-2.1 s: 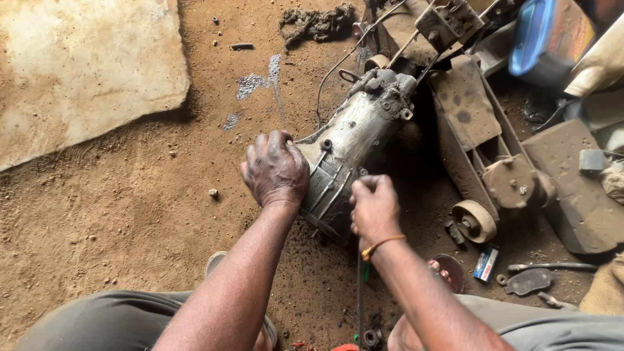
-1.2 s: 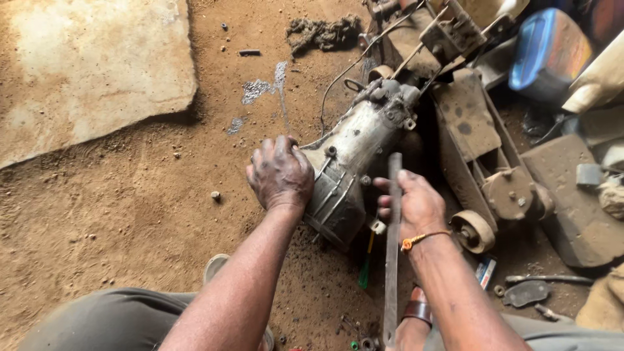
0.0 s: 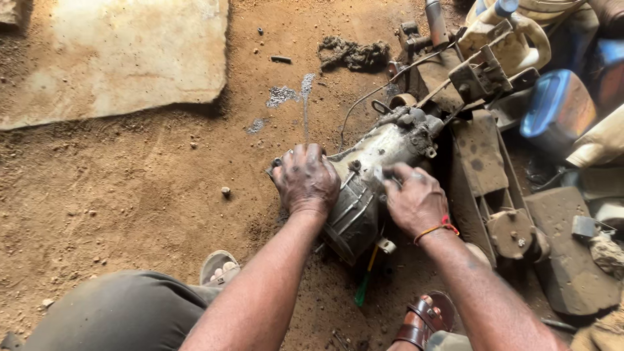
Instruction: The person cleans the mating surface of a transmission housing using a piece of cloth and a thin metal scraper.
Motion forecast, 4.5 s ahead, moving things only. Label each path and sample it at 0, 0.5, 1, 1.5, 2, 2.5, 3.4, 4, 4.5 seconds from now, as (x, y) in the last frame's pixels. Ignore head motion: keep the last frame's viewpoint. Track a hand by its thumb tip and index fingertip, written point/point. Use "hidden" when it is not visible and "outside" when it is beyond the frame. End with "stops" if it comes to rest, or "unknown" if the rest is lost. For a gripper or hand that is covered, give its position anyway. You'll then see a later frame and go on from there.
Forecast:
long flat metal scraper: (388, 180) (377, 159) (388, 177) (484, 138) (480, 156) (449, 240) outside outside outside
dirty pinkish-white cloth: hidden hidden hidden hidden hidden hidden (358, 115) (410, 311) (397, 140)
left hand: (322, 159)/(320, 155) (325, 157)/(322, 154) (326, 158)/(323, 155) (329, 163)/(327, 157) (321, 158)/(322, 157) (320, 160)/(319, 157) (368, 114)/(355, 110) (400, 338)/(412, 323) (396, 165)/(408, 139)
right hand: (387, 183)/(389, 172) (376, 165)/(375, 154) (379, 181)/(380, 163) (394, 142)/(368, 139) (401, 145)/(385, 145) (436, 184)/(445, 169) outside outside outside

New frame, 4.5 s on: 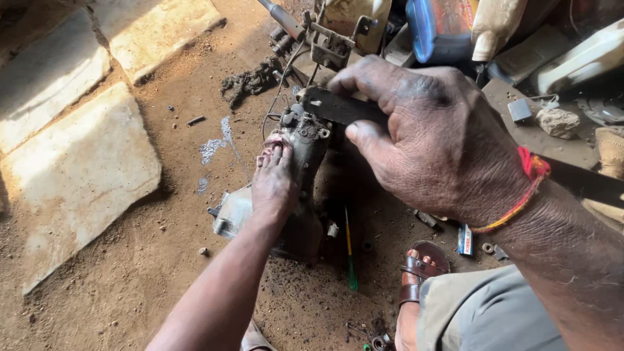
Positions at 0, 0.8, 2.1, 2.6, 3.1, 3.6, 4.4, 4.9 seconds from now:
long flat metal scraper: (356, 111) (352, 134) (478, 197) (428, 224) (459, 213) (319, 213) (295, 206) (290, 202)
dirty pinkish-white cloth: (276, 143) (276, 175) (313, 326) (333, 310) (250, 260) (231, 175) stops
left hand: (289, 163)/(286, 136) (284, 189)/(287, 185) (280, 288)/(287, 282) (319, 288)/(329, 267) (215, 218)/(227, 237) (230, 181)/(225, 190) stops
right hand: (350, 126)/(339, 88) (357, 149)/(340, 112) (343, 211)/(313, 191) (337, 291)/(329, 270) (344, 215)/(348, 195) (317, 219)/(319, 206) (293, 213)/(294, 203) (295, 211)/(297, 202)

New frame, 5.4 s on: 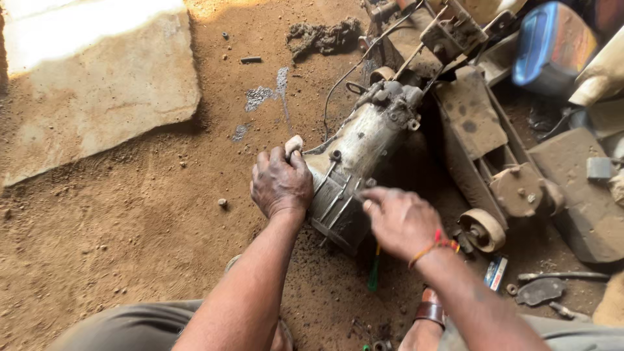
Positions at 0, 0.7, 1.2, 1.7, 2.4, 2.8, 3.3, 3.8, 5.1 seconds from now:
long flat metal scraper: (361, 198) (372, 176) (366, 181) (362, 179) (362, 175) (358, 174) (361, 165) (372, 168) (356, 172)
right hand: (368, 207)/(362, 197) (376, 179)/(375, 173) (375, 185)/(373, 179) (374, 182)/(375, 181) (371, 174)/(371, 173) (367, 172)/(368, 173) (370, 170)/(372, 168) (374, 170)/(374, 170) (361, 179)/(365, 171)

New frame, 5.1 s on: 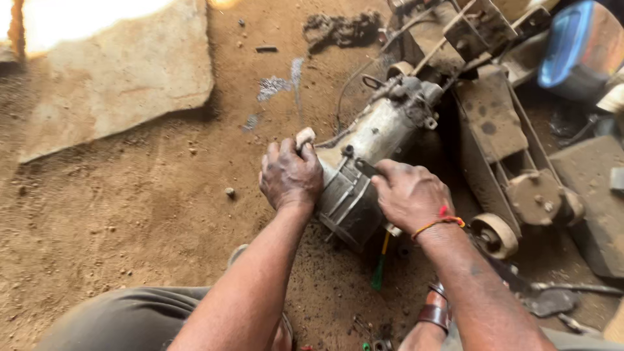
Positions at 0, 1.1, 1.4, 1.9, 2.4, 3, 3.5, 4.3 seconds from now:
long flat metal scraper: (369, 170) (486, 239) (460, 215) (368, 159) (366, 162) (374, 146) (424, 58) (449, 67)
right hand: (374, 177)/(378, 169) (377, 162)/(385, 152) (373, 164)/(366, 148) (373, 166)/(374, 151) (368, 168)/(371, 154) (373, 155)/(371, 138) (343, 136)/(349, 139) (364, 132)/(356, 133)

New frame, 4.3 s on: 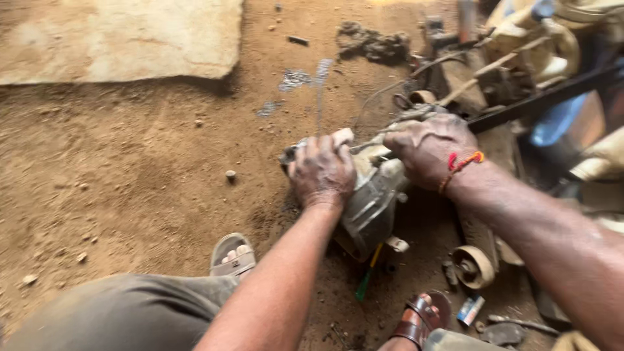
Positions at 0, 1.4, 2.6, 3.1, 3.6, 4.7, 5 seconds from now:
long flat metal scraper: (507, 114) (386, 183) (374, 176) (473, 222) (476, 242) (405, 169) (408, 176)
right hand: (406, 152)/(395, 150) (388, 193)/(392, 173) (377, 190)/(376, 177) (400, 167)/(396, 161) (399, 177)/(397, 165) (401, 180)/(397, 165) (419, 194)/(415, 170)

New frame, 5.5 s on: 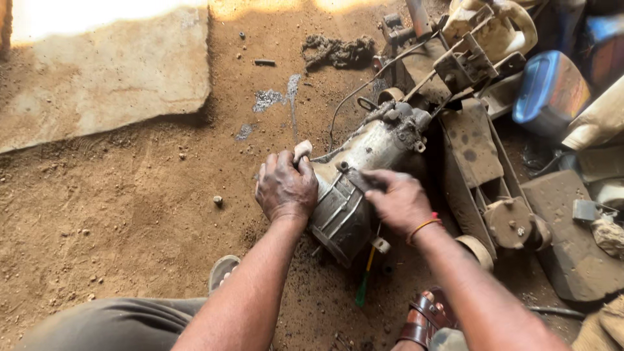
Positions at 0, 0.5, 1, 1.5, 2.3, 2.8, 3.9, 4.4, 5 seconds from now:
long flat metal scraper: (362, 182) (451, 224) (380, 149) (386, 154) (373, 157) stops
right hand: (369, 193)/(363, 172) (381, 188)/(365, 171) (390, 163)/(383, 144) (385, 158)/(389, 140) (379, 168)/(380, 160) (378, 164)/(380, 158) (381, 172)/(382, 153) (374, 165)/(379, 161) (383, 166)/(382, 156)

